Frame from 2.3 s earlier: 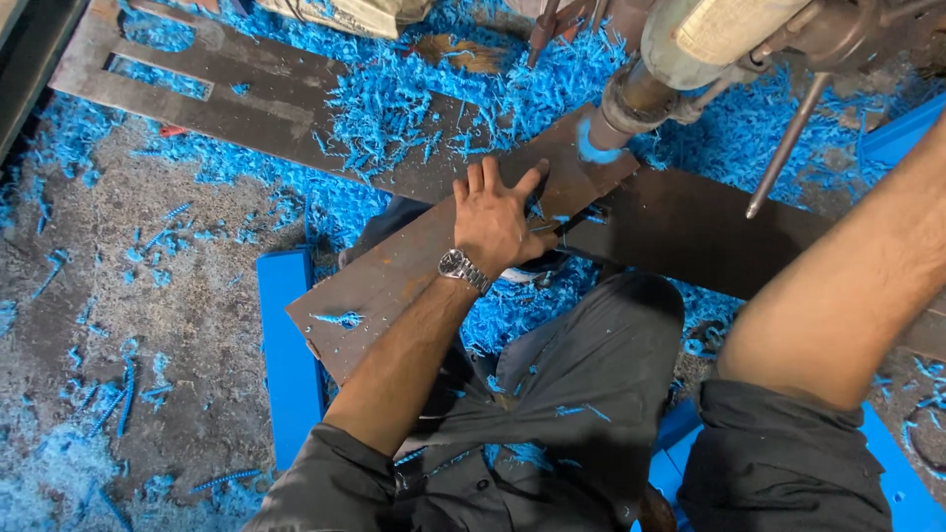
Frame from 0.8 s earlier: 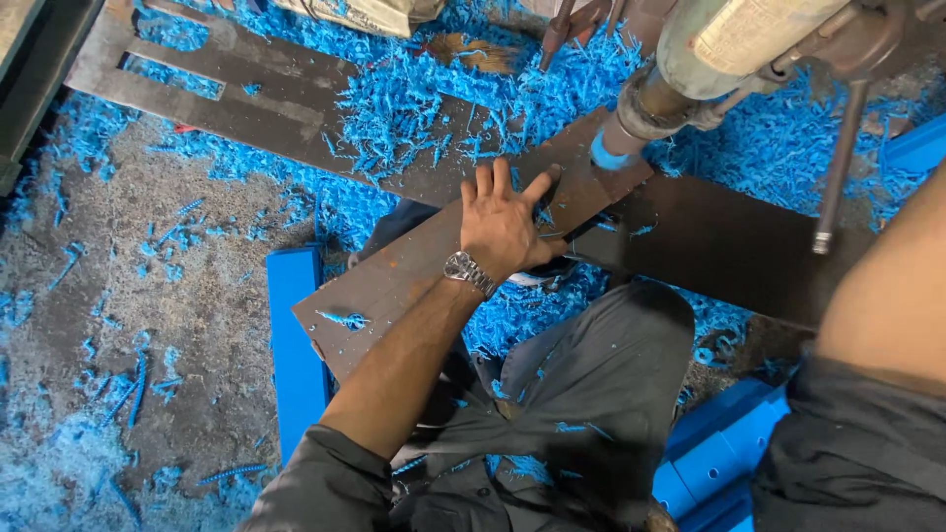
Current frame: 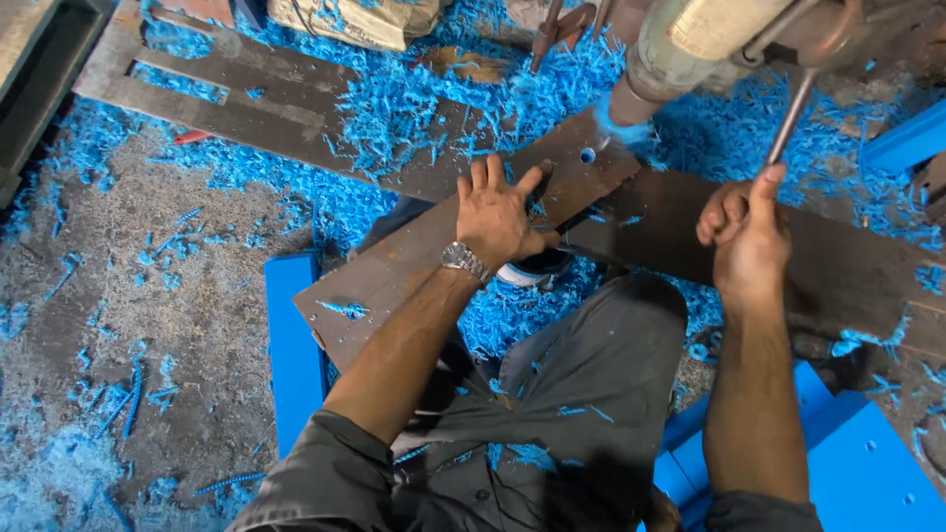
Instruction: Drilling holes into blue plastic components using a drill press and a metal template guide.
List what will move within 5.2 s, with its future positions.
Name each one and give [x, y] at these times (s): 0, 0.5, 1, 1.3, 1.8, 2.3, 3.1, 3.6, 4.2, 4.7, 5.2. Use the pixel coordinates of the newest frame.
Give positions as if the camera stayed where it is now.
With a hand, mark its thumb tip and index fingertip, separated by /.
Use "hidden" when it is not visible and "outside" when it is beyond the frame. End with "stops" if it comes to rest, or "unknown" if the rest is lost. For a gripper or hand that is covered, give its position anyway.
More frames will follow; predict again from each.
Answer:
rusty metal template plate with two holes: [464, 239] [449, 324] [453, 344] [470, 361] [479, 356] stops
drill press feed handle: [791, 121] [770, 134] [801, 206] hidden hidden hidden hidden hidden hidden hidden hidden
left hand: [550, 238]/[541, 156] [529, 354]/[553, 279] [534, 388]/[582, 325] [550, 410]/[603, 348] [560, 410]/[613, 346] [554, 408]/[608, 345] [554, 411]/[602, 341] stops
right hand: [786, 164]/[738, 212] [752, 175]/[706, 192] [678, 334]/[681, 326] [674, 372]/[680, 356] [654, 372]/[664, 359] [641, 366]/[659, 364] [652, 372]/[660, 356] [639, 361]/[658, 358] [634, 371]/[648, 362] [681, 362]/[701, 363] [690, 331]/[687, 340]

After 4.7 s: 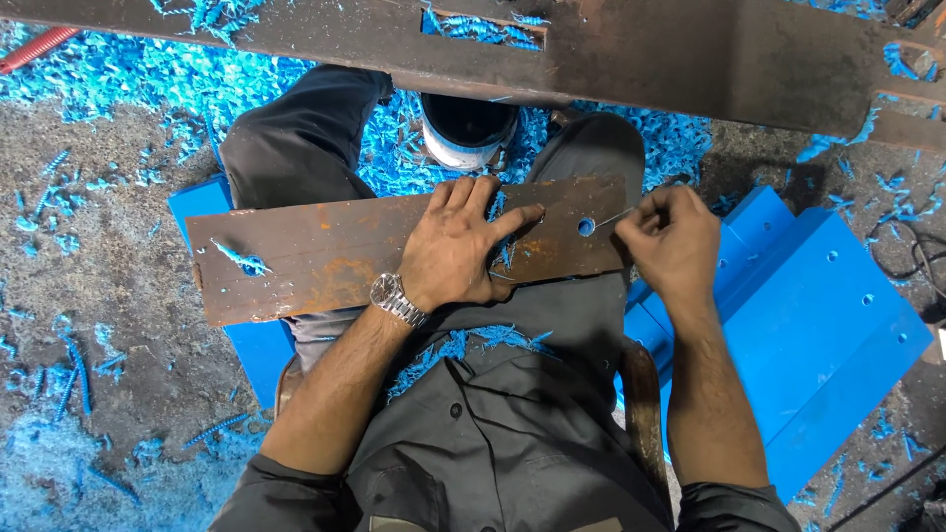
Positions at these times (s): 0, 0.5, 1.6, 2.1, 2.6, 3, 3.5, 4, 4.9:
rusty metal template plate with two holes: [409, 251] [407, 252] [410, 334] [409, 226] [402, 230] [421, 219] [429, 220] [437, 214] [452, 230]
blue plastic bar with drilled holes: hidden hidden hidden [427, 335] [427, 335] [427, 335] [428, 334] [452, 328] [832, 417]
left hand: [504, 292]/[538, 206] [502, 293]/[535, 206] [406, 373]/[455, 299] [405, 296]/[442, 202] [413, 292]/[421, 196] [401, 279]/[396, 229] [244, 251]/[206, 211] [290, 263]/[265, 218] [488, 279]/[492, 236]
right hand: [625, 220]/[644, 216] [623, 178]/[622, 189] [568, 365]/[552, 269] [559, 282]/[556, 184] [524, 270]/[533, 197] [482, 227]/[480, 196] [489, 345]/[475, 285] [490, 367]/[456, 281] [765, 409]/[856, 439]

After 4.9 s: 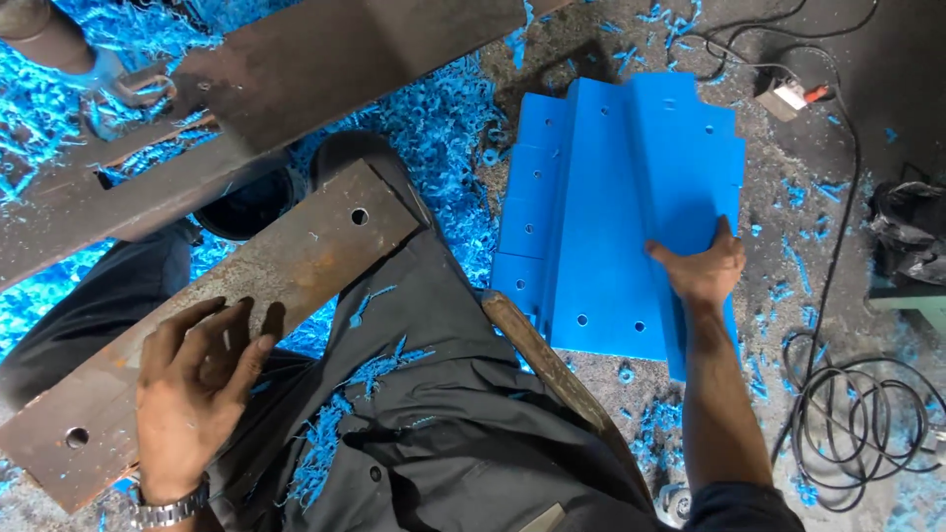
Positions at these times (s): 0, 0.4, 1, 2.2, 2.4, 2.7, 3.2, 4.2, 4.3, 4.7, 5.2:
rusty metal template plate with two holes: [225, 321] [217, 329] [205, 330] [279, 322] [271, 317] [267, 319] [318, 332] [398, 284] [392, 286] [319, 321] [302, 332]
blue plastic bar with drilled holes: [686, 222] [717, 224] [715, 221] hidden hidden hidden hidden hidden hidden hidden hidden
blue plastic bar blank: hidden hidden hidden [185, 516] [178, 517] [197, 529] outside [263, 354] [258, 377] hidden hidden
left hand: [266, 344]/[240, 308] [279, 340]/[253, 303] [280, 345]/[256, 308] [260, 492]/outside [248, 494]/outside [236, 527]/[212, 530] outside [200, 475]/[124, 436] [112, 517]/[51, 504] outside outside/[60, 511]
right hand: [649, 249]/[730, 220] [680, 241]/[756, 234] [677, 243]/[756, 232] [232, 423]/[129, 408] [226, 417]/[119, 398] [222, 422]/[105, 398] [295, 411]/[183, 375] [391, 371]/[293, 320] [376, 371]/[283, 322] [305, 410]/[206, 372] [306, 405]/[211, 361]

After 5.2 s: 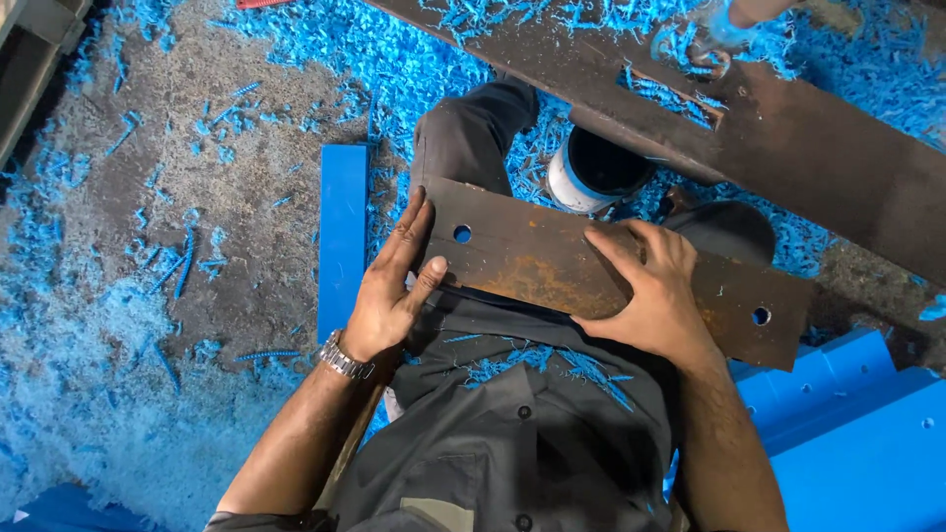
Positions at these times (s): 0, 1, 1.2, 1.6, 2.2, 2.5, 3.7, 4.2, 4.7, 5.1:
rusty metal template plate with two holes: [609, 273] [581, 261] [581, 262] [515, 202] [475, 151] [477, 144] [545, 94] [543, 93] [534, 106] [536, 106]
left hand: [443, 264]/[426, 204] [578, 311]/[623, 240] [586, 318]/[659, 245] [517, 265]/[574, 178] [484, 212]/[514, 117] [521, 198]/[546, 103] [602, 142]/[634, 33] [606, 141]/[629, 28] [630, 131]/[651, 23] [635, 132]/[656, 24]
right hand: [578, 322]/[589, 235] [709, 319]/[769, 281] [737, 327]/[763, 319] [690, 242]/[706, 221] [881, 109]/[898, 96] outside unknown

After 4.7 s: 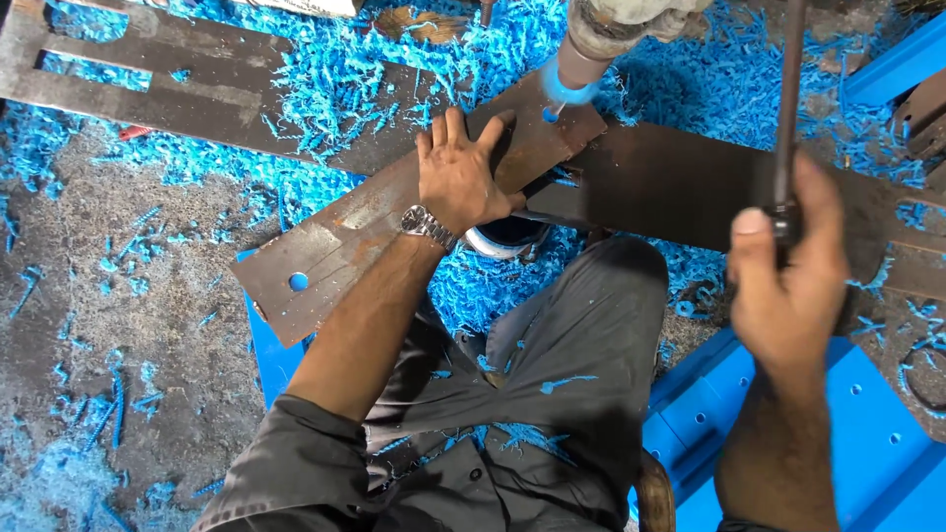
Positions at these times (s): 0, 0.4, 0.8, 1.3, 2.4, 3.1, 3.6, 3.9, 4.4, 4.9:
drill press feed handle: [791, 103] [755, 103] [746, 99] [738, 103] [735, 91] [736, 80] [732, 61] [738, 49] [737, 32] [744, 17]
right hand: [749, 215]/[793, 163] [694, 194]/[692, 186] [684, 183]/[681, 183] [675, 172]/[683, 184] [670, 154]/[701, 142] [672, 124]/[704, 123] [671, 102]/[704, 102] [676, 85]/[714, 81] [694, 60]/[752, 33] [688, 42]/[739, 16]

